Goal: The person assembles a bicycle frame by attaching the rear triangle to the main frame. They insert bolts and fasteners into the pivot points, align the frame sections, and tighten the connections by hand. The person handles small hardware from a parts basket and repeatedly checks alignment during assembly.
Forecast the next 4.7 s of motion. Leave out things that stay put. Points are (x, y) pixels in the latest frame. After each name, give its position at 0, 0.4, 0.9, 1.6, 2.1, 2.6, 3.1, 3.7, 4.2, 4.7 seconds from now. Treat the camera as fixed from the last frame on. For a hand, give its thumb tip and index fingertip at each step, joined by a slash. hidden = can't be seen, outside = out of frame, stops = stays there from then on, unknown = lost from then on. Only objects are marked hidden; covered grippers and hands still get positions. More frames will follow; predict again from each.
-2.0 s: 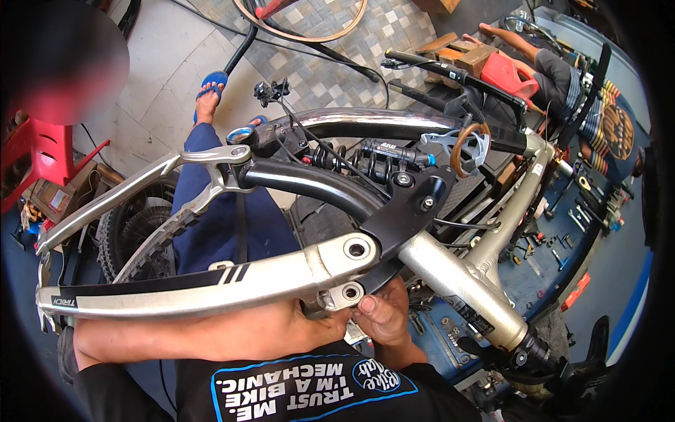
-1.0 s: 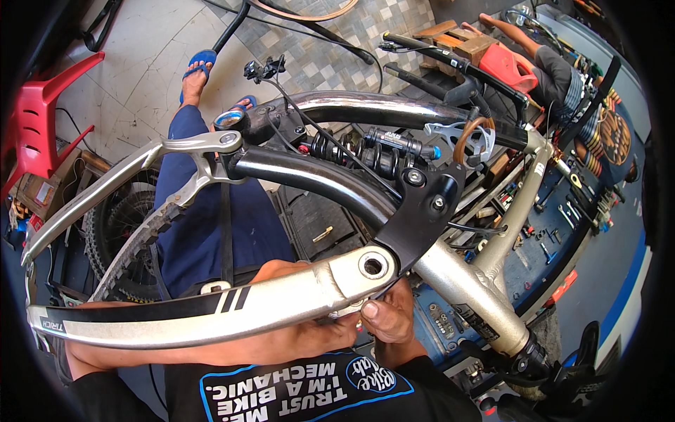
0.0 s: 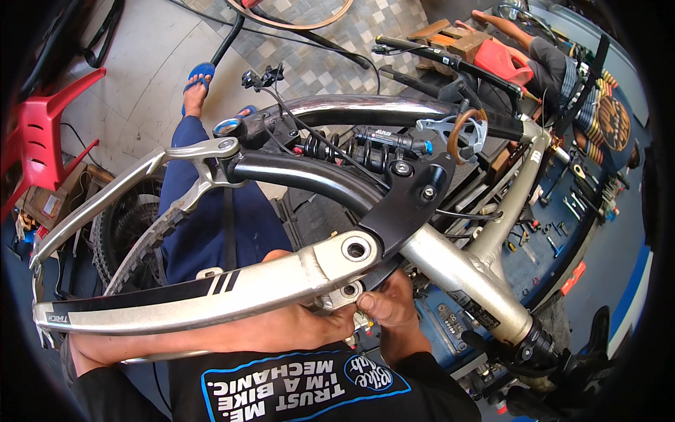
silver rear triangle of the bicycle frame: (202, 301) (199, 301) (202, 301) (200, 286) (193, 287) (192, 283) (178, 253) (181, 238) stops
small silver pivot bolt: hidden hidden hidden hidden hidden hidden (383, 315) (354, 268) (352, 271) (350, 265)
left hand: (353, 322)/(359, 281) (348, 316)/(343, 291) (348, 311)/(349, 287) (325, 309)/(338, 295) (315, 309)/(327, 301) (325, 315)/(334, 289) (345, 308)/(325, 278) (348, 307)/(340, 269) (336, 299)/(338, 257) (335, 304)/(335, 257)
right hand: (360, 300)/(341, 248) (367, 261)/(348, 232) (373, 260)/(338, 242) (366, 254)/(340, 233) (363, 255)/(339, 231) (370, 256)/(342, 222) (366, 319)/(380, 305) (356, 271)/(362, 261) (361, 283)/(356, 266) (366, 278)/(355, 259)

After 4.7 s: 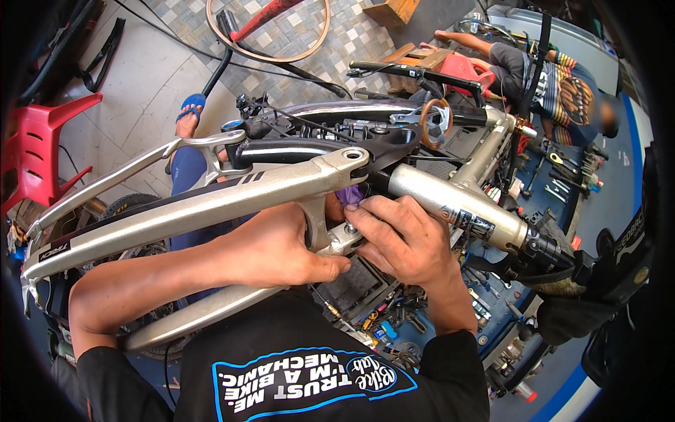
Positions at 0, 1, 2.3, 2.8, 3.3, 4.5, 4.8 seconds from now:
silver rear triangle of the bicycle frame: (190, 208) (192, 203) (165, 207) (139, 197) (125, 195) (281, 328) (281, 328)
black suspension rocker link: (389, 147) (389, 147) (389, 147) (381, 142) (389, 139) (405, 214) (405, 214)
left hand: (341, 263)/(336, 219) (341, 268)/(335, 231) (324, 226)/(312, 189) (305, 242)/(275, 211) (302, 242)/(278, 212) (322, 293)/(352, 281) (329, 343)/(349, 337)
right hand: (366, 245)/(353, 212) (358, 233)/(347, 205) (325, 228)/(347, 193) (327, 201)/(339, 194) (345, 199)/(350, 195) (289, 286)/(287, 285) (299, 325)/(294, 323)

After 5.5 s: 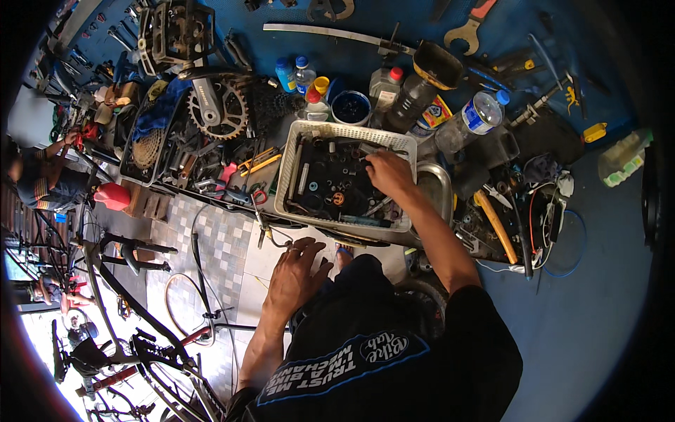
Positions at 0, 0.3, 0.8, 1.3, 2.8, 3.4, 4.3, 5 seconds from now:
small silver pivot bolt: hidden hidden (347, 181) (332, 188) (308, 181) (310, 182) (304, 184) (302, 188)
left hand: (328, 266)/(321, 245) (337, 242)/(330, 224) (337, 211)/(332, 195) (334, 198)/(327, 183) (318, 192)/(308, 174) (317, 192)/(309, 175) (307, 195)/(299, 177) (311, 211)/(303, 190)
right hand: (369, 167)/(370, 161) (361, 165)/(364, 160) (347, 180)/(349, 173) (334, 192)/(334, 185) (340, 174)/(317, 177) (354, 145)/(333, 132) (366, 141)/(363, 125) (326, 192)/(307, 200)

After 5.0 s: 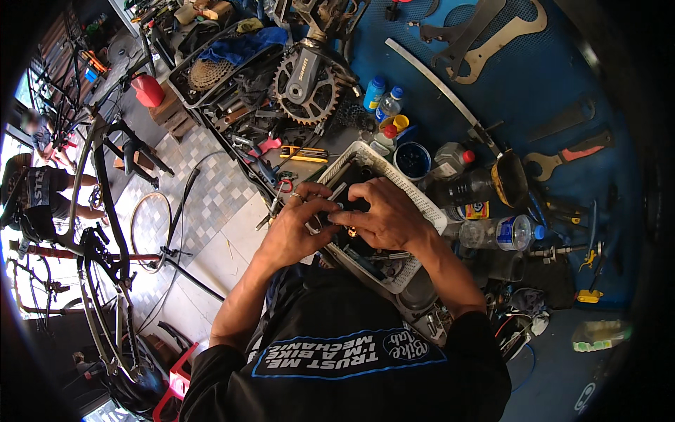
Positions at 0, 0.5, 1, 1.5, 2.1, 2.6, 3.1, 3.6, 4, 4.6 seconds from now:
small silver pivot bolt: (335, 206) (333, 210) (334, 213) (325, 202) (304, 224) (277, 241) (173, 268) (140, 285) (127, 256) (106, 281)
left hand: (329, 230)/(334, 209) (329, 223)/(334, 201) (326, 221)/(337, 203) (322, 213)/(326, 195) (302, 236)/(301, 219) (278, 252)/(274, 238) (177, 275)/(169, 266) (145, 289)/(136, 282) (130, 262)/(120, 257) (109, 286)/(99, 280)
right hand: (353, 223)/(335, 221) (355, 233)/(339, 213) (379, 189)/(335, 205) (385, 201)/(351, 201) (422, 177)/(422, 173) (410, 178)/(414, 178) (197, 240)/(182, 211) (151, 154)/(154, 144) (132, 259)/(134, 256) (107, 282)/(111, 280)

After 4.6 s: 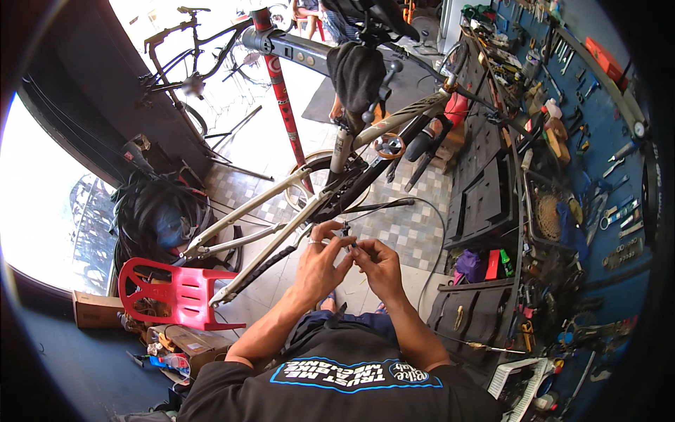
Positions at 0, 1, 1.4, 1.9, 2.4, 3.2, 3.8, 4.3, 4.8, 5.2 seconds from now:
silver rear triangle of the bicycle frame: (258, 248) (268, 248) (270, 249) (256, 242) (264, 248) (265, 252) (267, 252) (270, 251) (274, 246) (276, 245)
black suspension rocker link: (335, 185) hidden hidden (320, 163) (317, 164) (319, 166) (322, 164) (323, 163) hidden hidden
small silver pivot bolt: (353, 247) (315, 177) (318, 179) (315, 177) hidden hidden hidden hidden hidden hidden
left hand: (353, 256)/(352, 238) (298, 189)/(299, 177) (300, 189)/(300, 172) (291, 183)/(295, 173) (290, 186)/(293, 176) (298, 183)/(298, 175) (299, 183)/(300, 174) stops
right hand: (354, 249)/(352, 248) (316, 176)/(322, 176) (317, 177)/(322, 175) (312, 176)/(318, 177) (312, 179)/(317, 182) (312, 173)/(317, 180) (311, 174)/(318, 180) (312, 176)/(318, 180) (314, 162)/(316, 161) (319, 170)/(319, 170)

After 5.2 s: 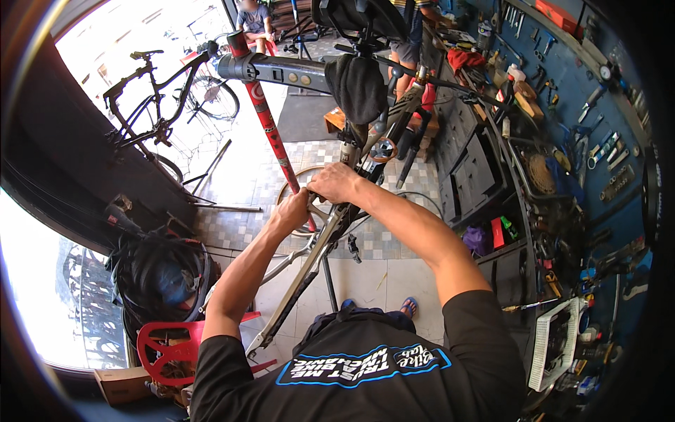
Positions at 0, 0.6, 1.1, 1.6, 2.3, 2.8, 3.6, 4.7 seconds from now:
silver rear triangle of the bicycle frame: (297, 276) (298, 277) (302, 277) (296, 282) (298, 280) (299, 279) (297, 249) (394, 303)
left hand: (305, 207)/(305, 197) (303, 207)/(302, 198) (303, 208)/(302, 198) (303, 206)/(303, 198) (303, 210)/(302, 199) (306, 211)/(304, 196) (307, 194)/(291, 195) (477, 388)/(469, 377)
right hand: (321, 190)/(321, 190) (323, 189)/(321, 190) (322, 190)/(319, 190) (321, 191)/(318, 190) (321, 189)/(318, 189) (319, 190)/(316, 185) (414, 305)/(422, 297) (525, 380)/(519, 381)

